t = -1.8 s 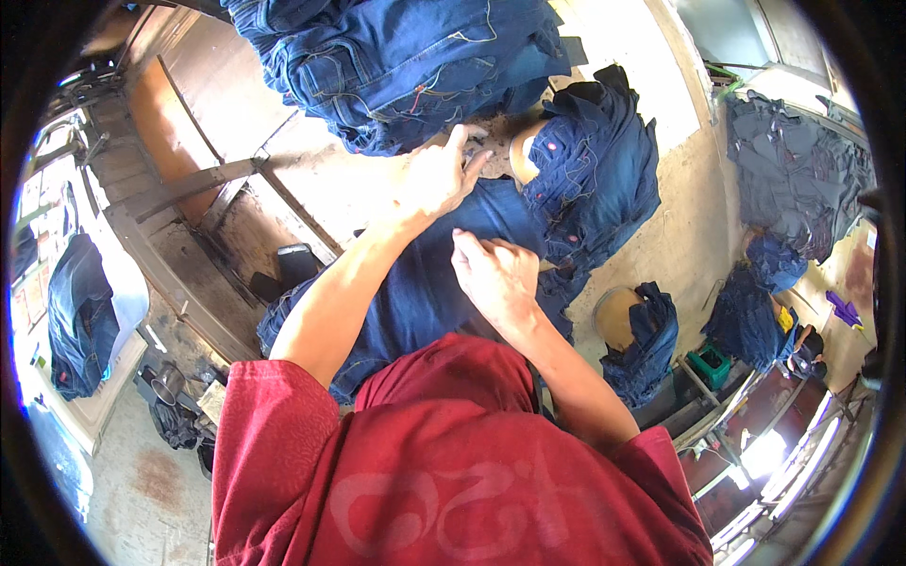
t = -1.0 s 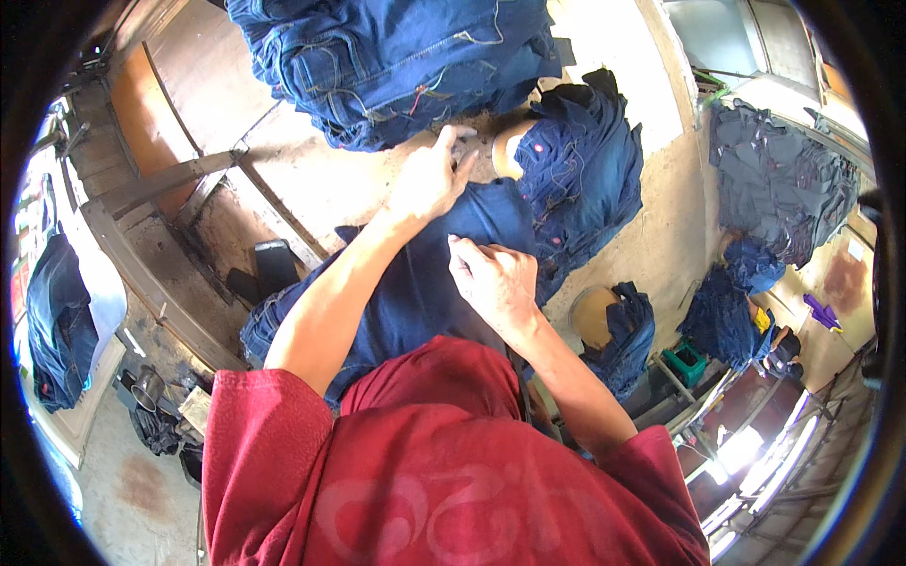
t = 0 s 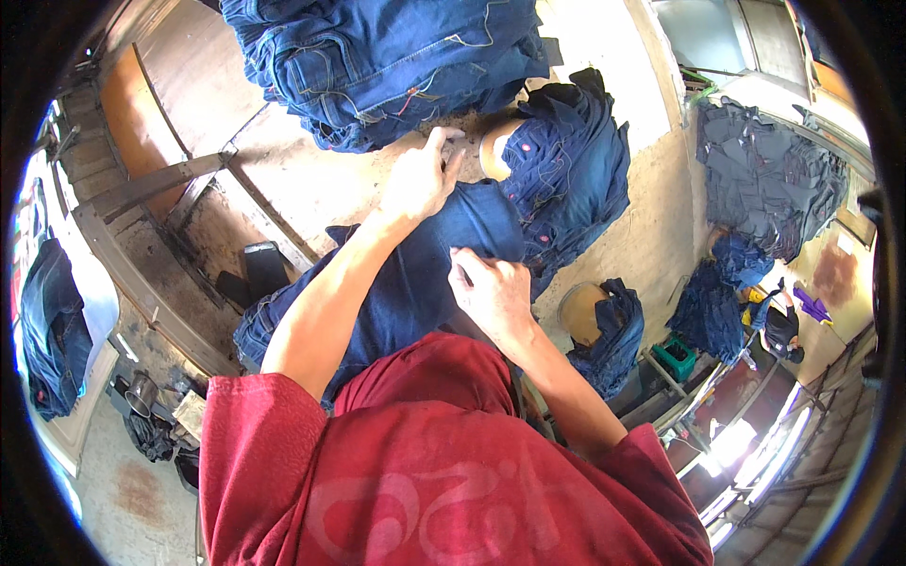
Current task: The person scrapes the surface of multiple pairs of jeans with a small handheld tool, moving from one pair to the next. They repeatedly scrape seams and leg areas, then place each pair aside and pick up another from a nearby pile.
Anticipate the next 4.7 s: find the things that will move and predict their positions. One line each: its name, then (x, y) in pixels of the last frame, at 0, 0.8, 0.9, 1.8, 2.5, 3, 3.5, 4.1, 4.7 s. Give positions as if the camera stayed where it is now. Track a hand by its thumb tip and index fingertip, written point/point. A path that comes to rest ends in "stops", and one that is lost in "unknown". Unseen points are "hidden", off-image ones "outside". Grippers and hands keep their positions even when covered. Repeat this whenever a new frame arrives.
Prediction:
dark blue jeans: (416, 287) (417, 285) (421, 282) (391, 297) (382, 279) stops
small scraping tool: (454, 253) (454, 246) (467, 243) (483, 245) (353, 292) (356, 292) (361, 295) (364, 292) (365, 300)
left hand: (461, 154)/(454, 133) (460, 153)/(450, 135) (462, 154)/(449, 136) (354, 282)/(329, 249) (350, 277)/(342, 261) (349, 274)/(342, 262) (349, 273)/(339, 263) stops
right hand: (458, 259)/(462, 265) (460, 255)/(459, 252) (470, 248)/(468, 240) (483, 258)/(495, 246) (355, 305)/(359, 307) (360, 304)/(365, 310) (361, 305)/(360, 299) (365, 306)/(369, 305) (369, 316)/(370, 314)

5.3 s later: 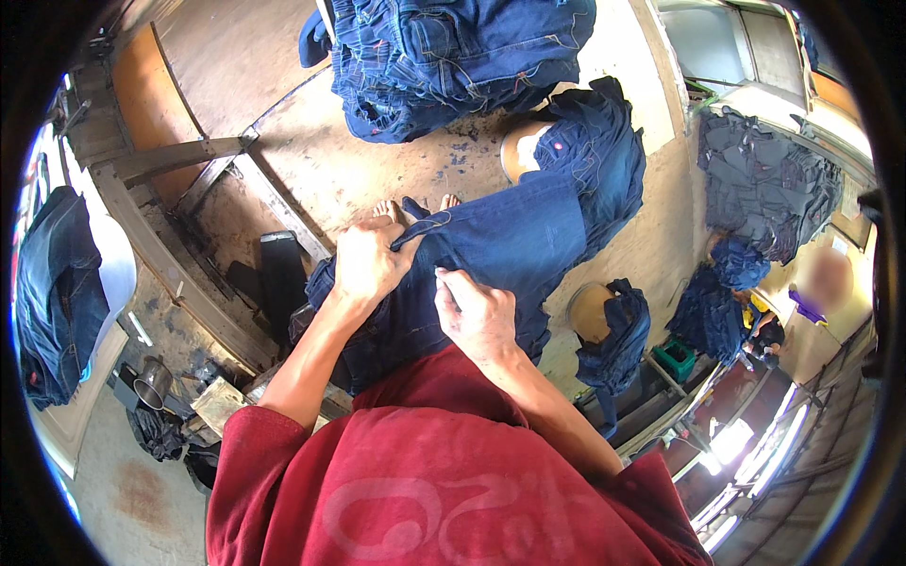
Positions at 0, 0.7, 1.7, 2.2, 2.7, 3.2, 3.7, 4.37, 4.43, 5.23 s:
dark blue jeans: (459, 252) (460, 252) (462, 250) (461, 248) (460, 247) (451, 269) (469, 270) (467, 283) (468, 283) (464, 276)
small scraping tool: (440, 273) (441, 270) (449, 275) (435, 259) (436, 262) (549, 258) (555, 304) (526, 332) (526, 333) (469, 364)
left hand: (417, 239)/(400, 238) (417, 240)/(401, 236) (417, 239)/(402, 235) (419, 240)/(402, 237) (418, 241)/(402, 236) (385, 342)/(334, 335) (405, 331)/(409, 305) (417, 354)/(417, 331) (417, 354)/(414, 326) (414, 355)/(417, 334)
right hand: (444, 286)/(446, 290) (445, 286)/(446, 284) (445, 278)/(445, 274) (436, 272)/(439, 269) (439, 270)/(442, 268) (546, 264)/(539, 254) (549, 305)/(545, 294) (526, 337)/(523, 324) (524, 339)/(520, 327) (473, 365)/(484, 366)

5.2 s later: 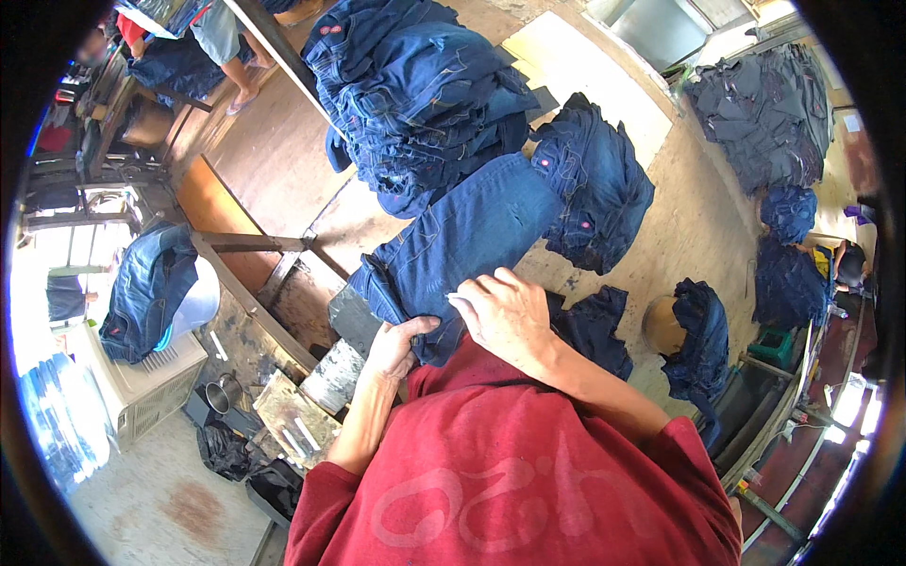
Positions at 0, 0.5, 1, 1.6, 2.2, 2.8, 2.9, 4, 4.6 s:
dark blue jeans: (453, 248) (455, 246) (451, 241) (442, 247) (448, 263) (475, 234) (475, 233) (459, 241) (465, 244)
small scraping tool: (456, 296) (459, 292) (451, 285) (444, 276) (454, 204) (521, 206) (520, 205) (527, 207) (529, 213)
left hand: (429, 322)/(431, 308) (433, 321)/(433, 301) (434, 320)/(433, 300) (434, 324)/(434, 305) (405, 312)/(377, 313) (466, 242)/(461, 240) (467, 242)/(461, 241) (490, 238)/(498, 244) (501, 248)/(506, 254)
right hand: (459, 296)/(471, 297) (466, 278)/(477, 281) (449, 278)/(465, 280) (449, 277)/(456, 264) (462, 205)/(467, 199) (523, 203)/(521, 196) (523, 204)/(521, 196) (518, 211)/(518, 208) (519, 217)/(518, 214)

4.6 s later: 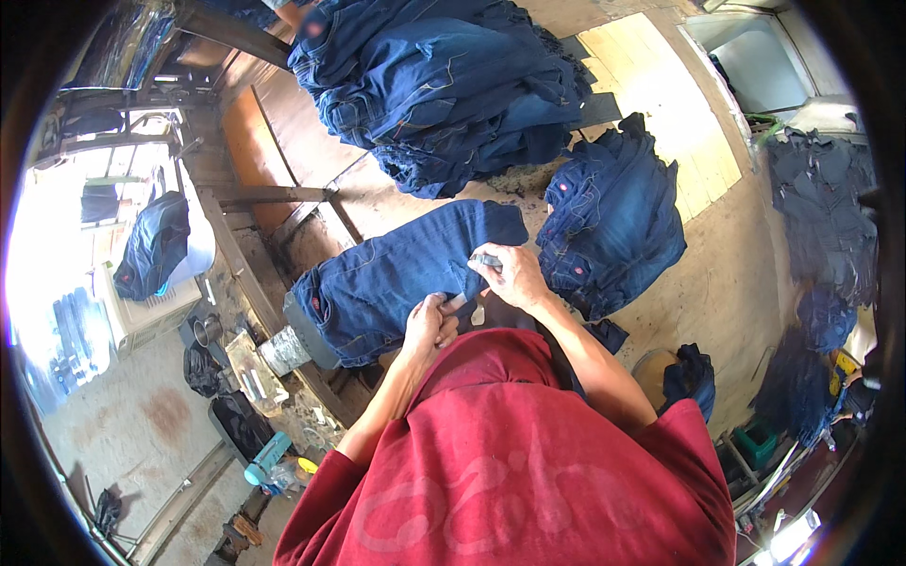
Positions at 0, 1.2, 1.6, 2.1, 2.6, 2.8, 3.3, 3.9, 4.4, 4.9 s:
dark blue jeans: (408, 276) (454, 249) (451, 235) (404, 282) (390, 291) (391, 275) (393, 277) stops
small scraping tool: (487, 260) (584, 252) (469, 297) (415, 308) (388, 302) (379, 297) (385, 300) (394, 308) (386, 291) (390, 294)
left hand: (445, 288)/(448, 295) (459, 328)/(457, 307) (398, 216)/(426, 207) (348, 362)/(348, 354) (414, 248)/(379, 227) (409, 219)/(385, 225) (405, 205)/(394, 217) stops
right hand: (473, 263)/(476, 258) (564, 231)/(571, 241) (446, 310)/(465, 283) (407, 319)/(410, 323) (397, 314)/(390, 304) (384, 309)/(378, 298) (389, 313)/(381, 298) (396, 315)/(388, 305) (390, 299)/(386, 294) (394, 302)/(392, 302)

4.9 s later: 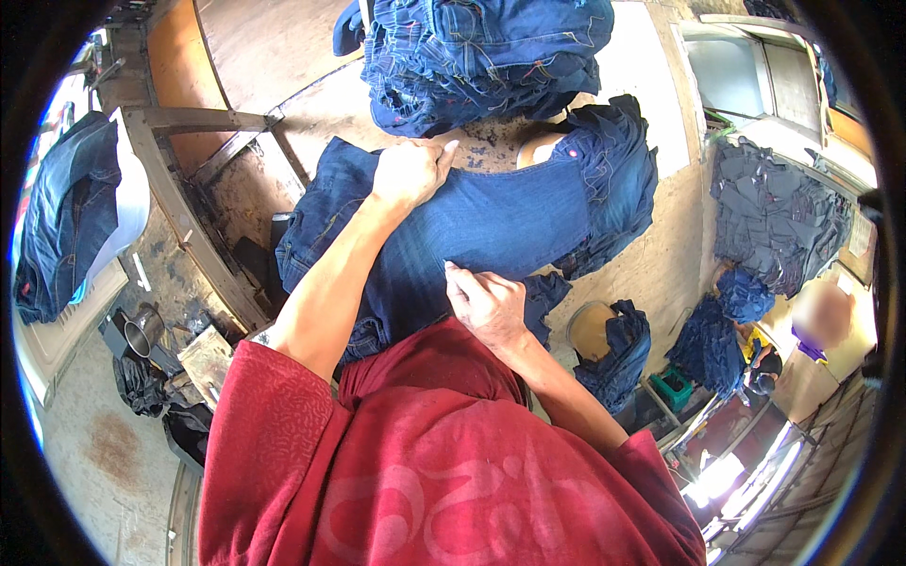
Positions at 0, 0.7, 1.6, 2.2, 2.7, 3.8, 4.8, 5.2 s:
small scraping tool: (449, 266) (456, 268) (454, 253) (479, 240) (486, 243) (495, 252) (511, 255) (505, 293)
left hand: (455, 147)/(432, 162) (455, 146)/(432, 162) (414, 285)/(401, 278) (428, 278)/(402, 275) (416, 287)/(405, 289) (434, 299)/(440, 300) (447, 318)/(436, 275) (437, 338)/(429, 265)
right hand: (453, 276)/(455, 277) (457, 276)/(459, 279) (458, 251)/(463, 248) (466, 246)/(477, 236) (477, 244)/(482, 236) (475, 262)/(476, 256) (496, 266)/(507, 253) (500, 293)/(512, 289)

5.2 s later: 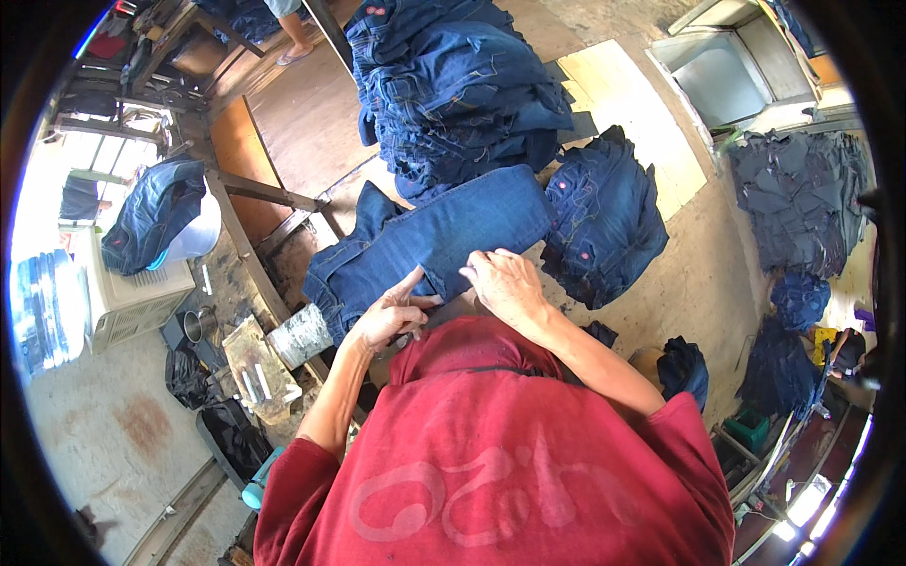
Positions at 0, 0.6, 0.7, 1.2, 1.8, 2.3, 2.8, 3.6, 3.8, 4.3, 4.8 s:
dark blue jeans: (422, 243) (421, 245) (422, 245) (421, 245) (425, 255) (430, 255) (447, 244) (631, 10) outside (486, 43) (486, 43)
small scraping tool: (469, 270) (454, 264) (445, 285) (447, 285) (529, 232) (575, 249) (560, 199) (794, 119) (712, 130) (587, 272) (662, 230)
dark blue jeans: (606, 219) (606, 219) (606, 219) (606, 219) (606, 219) (606, 219) (606, 219) (606, 219) (606, 219) (606, 219) (633, 219)
left hand: (419, 318)/(417, 268) (419, 321)/(418, 270) (419, 322)/(418, 270) (421, 323)/(414, 271) (429, 313)/(417, 298) (354, 310)/(344, 313) (327, 269)/(317, 262) outside outside (374, 86)/(357, 55) (640, 243)/(629, 253)
right hand: (462, 269)/(475, 268) (446, 276)/(461, 274) (446, 280)/(459, 277) (447, 284)/(463, 278) (524, 231)/(531, 231) (567, 212)/(559, 230) (537, 192)/(550, 201) (803, 102)/(792, 102) (691, 127)/(690, 126) (580, 289)/(596, 269) (641, 230)/(660, 230)

